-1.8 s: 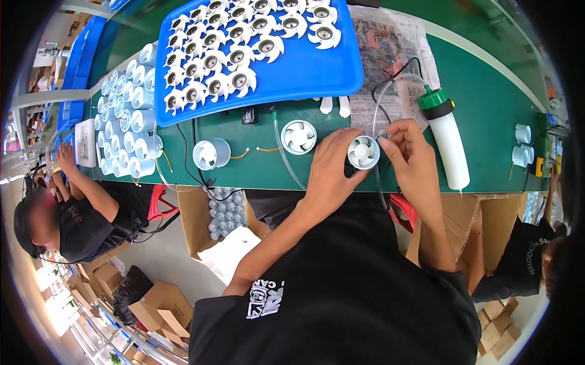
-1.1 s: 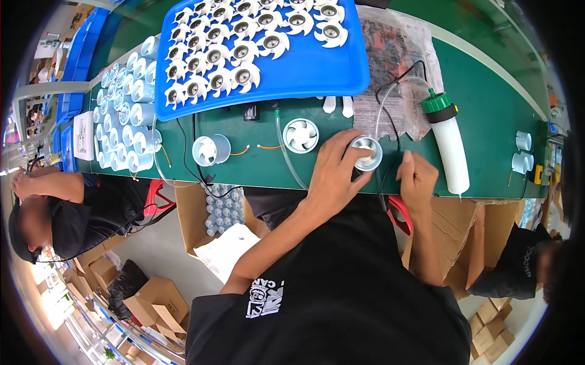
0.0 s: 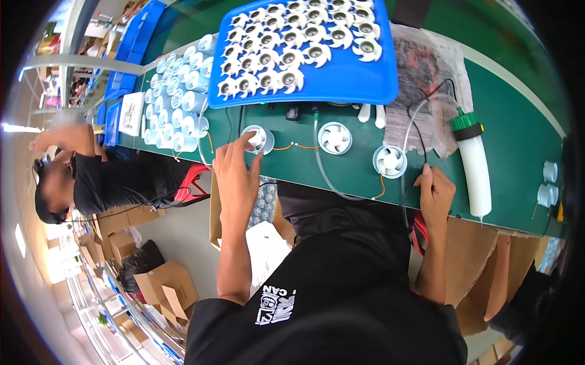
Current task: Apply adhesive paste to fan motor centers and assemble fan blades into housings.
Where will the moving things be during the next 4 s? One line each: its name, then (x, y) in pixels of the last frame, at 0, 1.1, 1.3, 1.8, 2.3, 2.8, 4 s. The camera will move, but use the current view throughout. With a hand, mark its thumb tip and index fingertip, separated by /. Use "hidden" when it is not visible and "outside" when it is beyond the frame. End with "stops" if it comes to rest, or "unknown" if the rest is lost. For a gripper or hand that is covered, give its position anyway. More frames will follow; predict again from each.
light blue fan housing with white blade: (258, 140) (235, 213) (249, 206) (293, 178) hidden hidden hidden
left hand: (260, 157)/(252, 134) (235, 207)/(230, 207) (251, 202)/(244, 203) (295, 174)/(290, 178) (255, 185)/(252, 180) (339, 156)/(327, 136) (395, 155)/(387, 138)
right hand: (427, 167)/(423, 183) (458, 151)/(452, 175) (456, 147)/(454, 172) (458, 150)/(457, 173) (459, 166)/(457, 186) (439, 166)/(431, 185) (451, 153)/(442, 175)

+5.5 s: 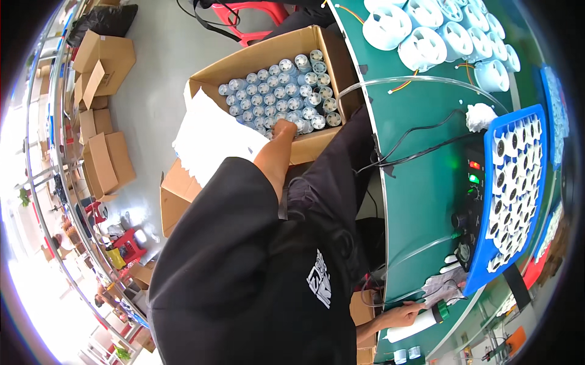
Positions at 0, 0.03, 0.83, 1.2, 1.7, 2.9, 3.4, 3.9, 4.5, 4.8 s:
light blue motor housing: (400, 356) (400, 356) (400, 356) (400, 356) (400, 356) (396, 351) (403, 350) (407, 281) stops
light blue motor housing: (414, 352) (414, 352) (414, 352) (414, 352) (414, 352) (409, 350) (430, 348) (438, 270) stops
white glue dispenser with green cap: (416, 324) (416, 324) (416, 324) (416, 324) (416, 324) (416, 324) (416, 324) (416, 324) outside (419, 354)
left hand: (290, 127)/(284, 125) (291, 126)/(285, 125) (297, 119)/(293, 118) (308, 117)/(308, 118) (271, 73)/(276, 78) (437, 239)/(416, 244) (445, 217)/(423, 230) (395, 277)/(410, 262) (389, 276)/(417, 267) (390, 282)/(418, 269)
right hand: (426, 305)/(403, 307) (426, 306)/(403, 307) (425, 308)/(403, 312) (425, 307)/(403, 311) (406, 299)/(396, 303) (396, 358)/(405, 360) (411, 360)/(419, 356) (429, 310)/(445, 312) outside outside

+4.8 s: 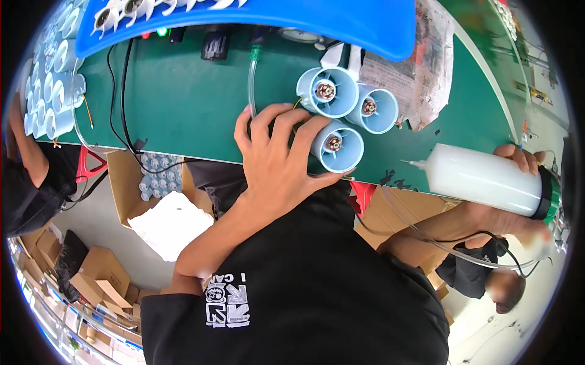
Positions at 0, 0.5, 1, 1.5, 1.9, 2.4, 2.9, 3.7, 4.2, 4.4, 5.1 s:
white glue dispenser with green cap: (487, 181) (458, 170) (450, 168) (451, 169) (446, 170) (447, 171) (484, 158) (467, 138) stops
left hand: (335, 161)/(322, 119) (341, 159)/(328, 118) (341, 159)/(330, 120) (342, 159)/(329, 121) (339, 157)/(330, 120) (341, 156)/(329, 119) (335, 166)/(339, 141) (336, 147)/(360, 120) (335, 148)/(360, 121) unknown
right hand: (537, 234)/(541, 154) (527, 251)/(525, 141) (513, 260)/(520, 145) (513, 267)/(520, 155) (512, 278)/(509, 161) (508, 276)/(506, 162) (534, 223)/(531, 156) (519, 223)/(518, 130) (521, 225)/(523, 137) (522, 228)/(525, 140) (536, 201)/(503, 90)

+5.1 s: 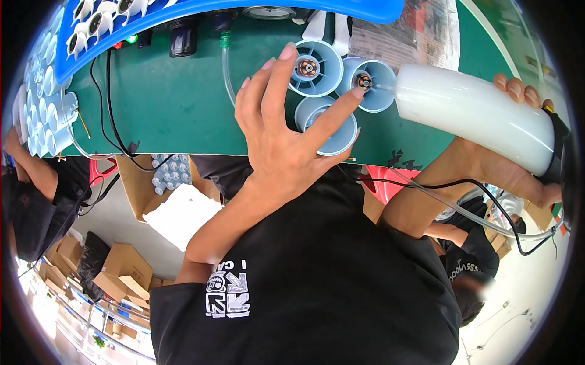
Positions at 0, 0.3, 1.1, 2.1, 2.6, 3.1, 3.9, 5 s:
white glue dispenser with green cap: (479, 116) (484, 122) (473, 130) (459, 95) (460, 95) (459, 98) (519, 178) (450, 108)
left hand: (338, 126)/(357, 97) (336, 130)/(349, 90) (309, 114)/(275, 48) (324, 97)/(294, 44) (323, 97)/(295, 44) (324, 94)/(296, 43) (324, 156)/(254, 60) (327, 143)/(312, 84)
right hand: (556, 197)/(518, 62) (551, 210)/(546, 106) (537, 173)/(530, 107) (545, 193)/(531, 59) (544, 201)/(532, 58) (542, 203)/(535, 61) (557, 222)/(546, 163) (456, 46)/(487, 37)

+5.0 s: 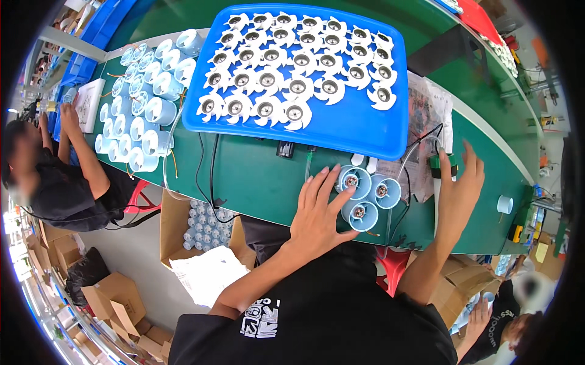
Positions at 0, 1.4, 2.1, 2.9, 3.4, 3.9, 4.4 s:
light blue motor housing: (354, 182) (354, 182) (354, 182) (354, 182) (354, 182) (354, 182) (335, 181)
white fan blade: (329, 89) (361, 219) (357, 212) stops
white fan blade: (382, 95) (382, 95) (382, 95) (382, 95) (382, 95) (378, 90) (369, 118)
left hand: (353, 228)/(349, 189) (350, 225)/(353, 197) (351, 220)/(350, 190) (315, 201)/(302, 184) (338, 197)/(322, 163) (357, 200)/(351, 154) (340, 198)/(334, 157)
right hand: (439, 154)/(462, 138) (372, 222)/(371, 224) (369, 215)/(372, 214) unknown

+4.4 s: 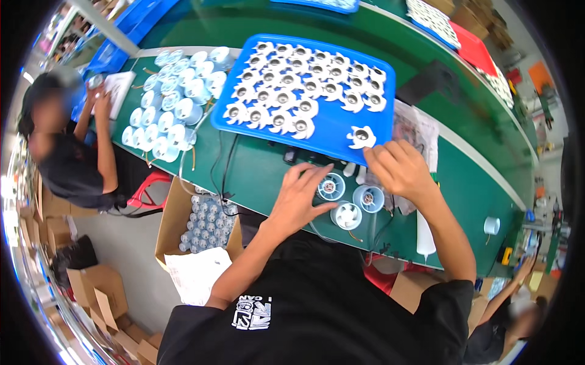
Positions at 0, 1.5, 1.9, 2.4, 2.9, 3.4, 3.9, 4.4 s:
light blue motor housing: (330, 187) (309, 189) (260, 181) stops
white fan blade: (361, 137) (310, 187) (260, 181) stops
white fan blade: (352, 100) (352, 100) (352, 100) (355, 97) (390, 192) (383, 200) (366, 200) (367, 195)
left hand: (333, 205)/(331, 168) (317, 203)/(306, 170) (270, 193)/(248, 166) (359, 214)/(361, 184) (367, 211)/(370, 181) (364, 212)/(371, 175) (360, 212)/(367, 178) (366, 212)/(374, 179)
right hand: (376, 160)/(373, 152) (352, 182)/(359, 200) (363, 153)/(369, 158) (357, 115)/(356, 108) (395, 207)/(396, 207) (399, 203)/(397, 200) (378, 205)/(381, 204) (394, 202)/(394, 209)

